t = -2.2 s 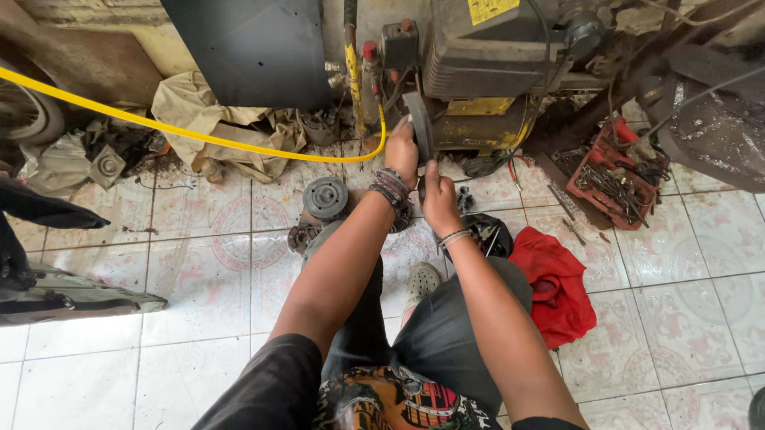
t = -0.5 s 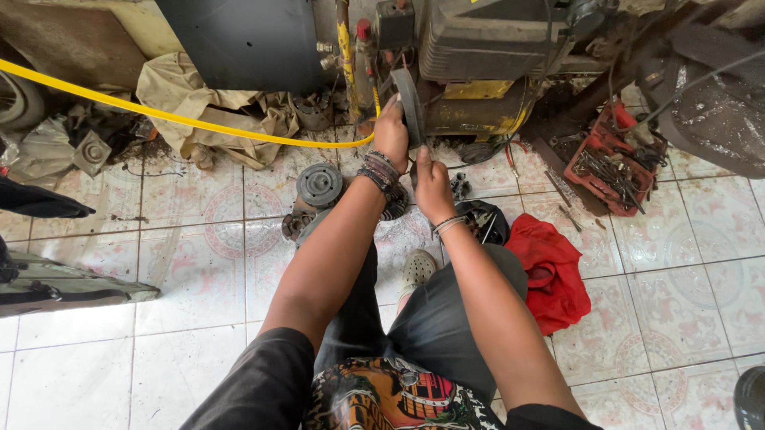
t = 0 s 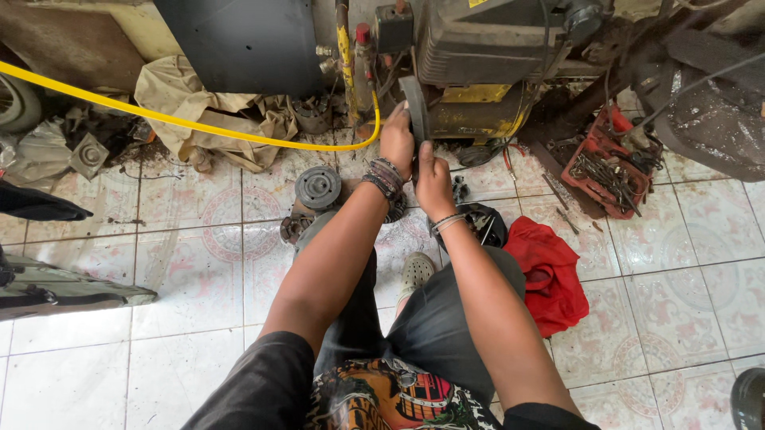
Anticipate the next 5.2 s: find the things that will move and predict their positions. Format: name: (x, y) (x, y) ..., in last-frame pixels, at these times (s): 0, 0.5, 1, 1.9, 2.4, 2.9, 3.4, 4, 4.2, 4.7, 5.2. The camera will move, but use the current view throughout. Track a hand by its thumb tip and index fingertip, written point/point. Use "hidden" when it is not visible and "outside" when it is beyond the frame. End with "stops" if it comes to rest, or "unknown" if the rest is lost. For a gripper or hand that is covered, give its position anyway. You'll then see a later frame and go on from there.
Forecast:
curved grey brake shoe: (417, 109) (420, 109) (412, 105) (406, 97) (411, 103) (416, 106) (414, 102) stops
left hand: (412, 109)/(425, 94) (412, 110)/(427, 98) (402, 106)/(417, 89) (394, 111)/(407, 105) (403, 118)/(414, 93) (412, 110)/(420, 98) (403, 105)/(420, 83) (393, 114)/(405, 103) (406, 108)/(416, 104) (398, 112)/(410, 97) (396, 115)/(410, 102)
right hand: (434, 143)/(413, 184) (435, 148)/(419, 190) (429, 153)/(415, 196) (421, 159)/(423, 195) (425, 152)/(422, 191) (426, 149)/(425, 182) (431, 147)/(414, 191) (418, 154)/(417, 192) (424, 148)/(421, 187) stops

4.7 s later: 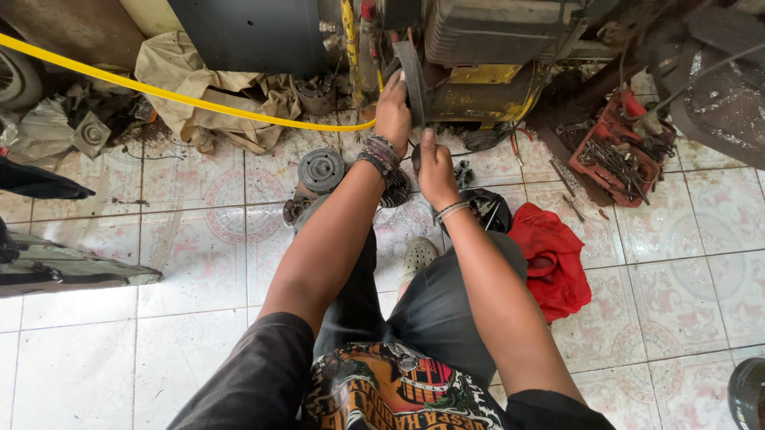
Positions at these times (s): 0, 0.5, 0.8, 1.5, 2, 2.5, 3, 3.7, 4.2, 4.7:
left hand: (404, 92)/(418, 77) (403, 95)/(417, 82) (415, 94)/(423, 71) (425, 93)/(432, 80) (418, 94)/(429, 74) (408, 96)/(421, 73) (413, 91)/(422, 70) (410, 92)/(420, 61) (413, 94)/(424, 70) (424, 95)/(433, 69)
right hand: (427, 135)/(426, 173) (430, 137)/(426, 178) (434, 130)/(432, 166) (437, 125)/(432, 165) (436, 130)/(433, 170) (431, 137)/(434, 173) (433, 130)/(432, 169) (431, 136)/(433, 172) (432, 130)/(428, 169) (438, 122)/(434, 157)

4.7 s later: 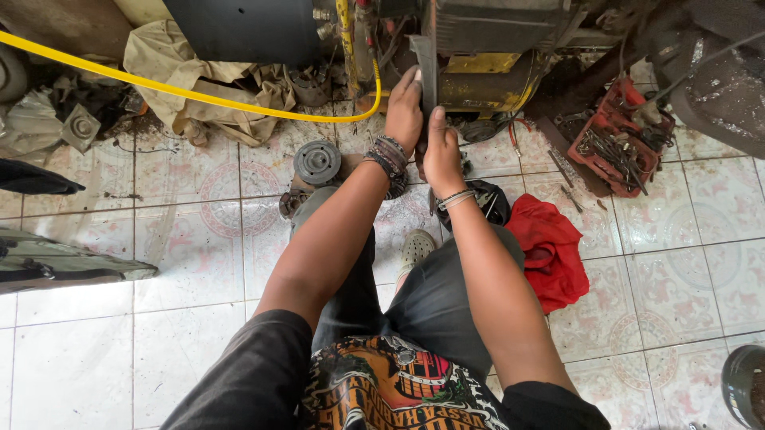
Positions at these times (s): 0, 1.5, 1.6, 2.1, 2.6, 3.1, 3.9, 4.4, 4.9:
left hand: (424, 85)/(433, 57) (409, 77)/(425, 59) (425, 85)/(434, 69) (423, 86)/(435, 69) (408, 75)/(417, 49) (411, 72)/(420, 52) (414, 82)/(423, 54) (421, 88)/(429, 58) (432, 70)/(438, 54)
right hand: (439, 112)/(435, 149) (440, 116)/(418, 162) (445, 114)/(421, 158) (446, 114)/(425, 157) (438, 121)/(418, 164) (437, 118)/(421, 163) (433, 126)/(429, 167) (440, 116)/(437, 150) (442, 115)/(429, 159)

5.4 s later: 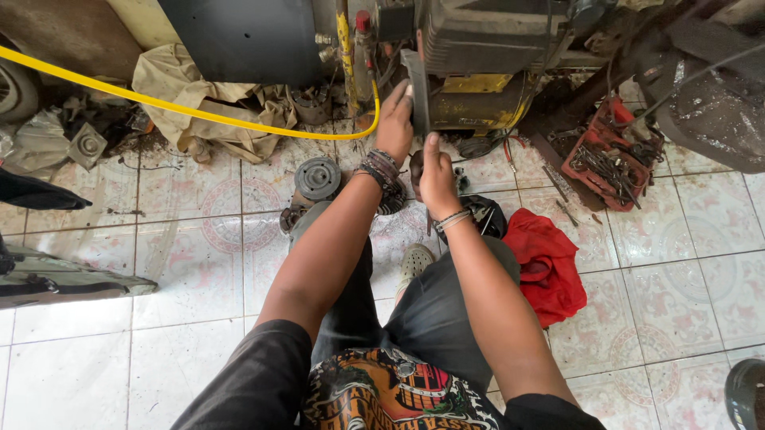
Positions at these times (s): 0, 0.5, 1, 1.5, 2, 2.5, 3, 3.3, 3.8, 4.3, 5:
thin rusty hacksaw blade: (428, 122) (427, 120) (436, 108) (433, 115) (427, 115) (431, 116) (425, 122) (430, 116) (427, 115) (427, 117) (423, 124)
left hand: (412, 85)/(417, 67) (412, 86)/(415, 69) (421, 92)/(425, 72) (411, 88)/(425, 70) (416, 95)/(435, 76) (420, 97)/(439, 89) (411, 94)/(424, 71) (422, 100)/(439, 87) (418, 102)/(435, 79) (415, 95)/(435, 81) (410, 101)/(426, 77)
right hand: (441, 133)/(420, 173) (441, 132)/(418, 174) (445, 125)/(423, 161) (448, 126)/(425, 165) (435, 135)/(433, 170) (436, 137)/(436, 169) (431, 142)/(430, 177) (436, 136)/(433, 165) (431, 136)/(434, 167) (433, 137)/(428, 174) (430, 144)/(430, 181)

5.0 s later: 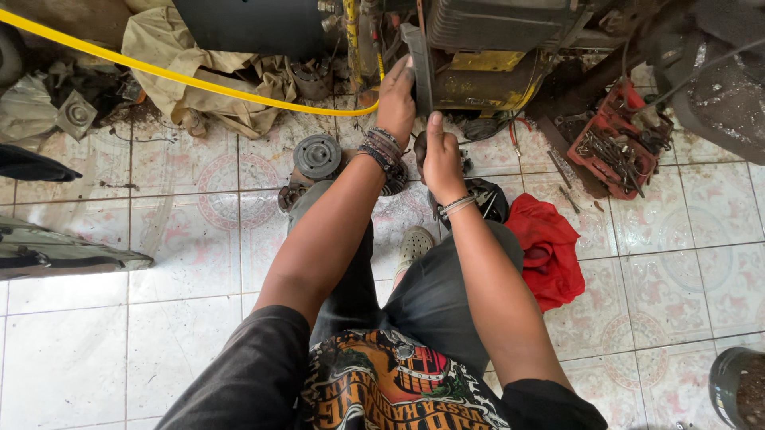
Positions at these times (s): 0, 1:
thin rusty hacksaw blade: (430, 100) (470, 96)
left hand: (418, 74)/(436, 49) (401, 82)/(421, 44)
right hand: (437, 122)/(434, 161) (470, 120)/(456, 137)

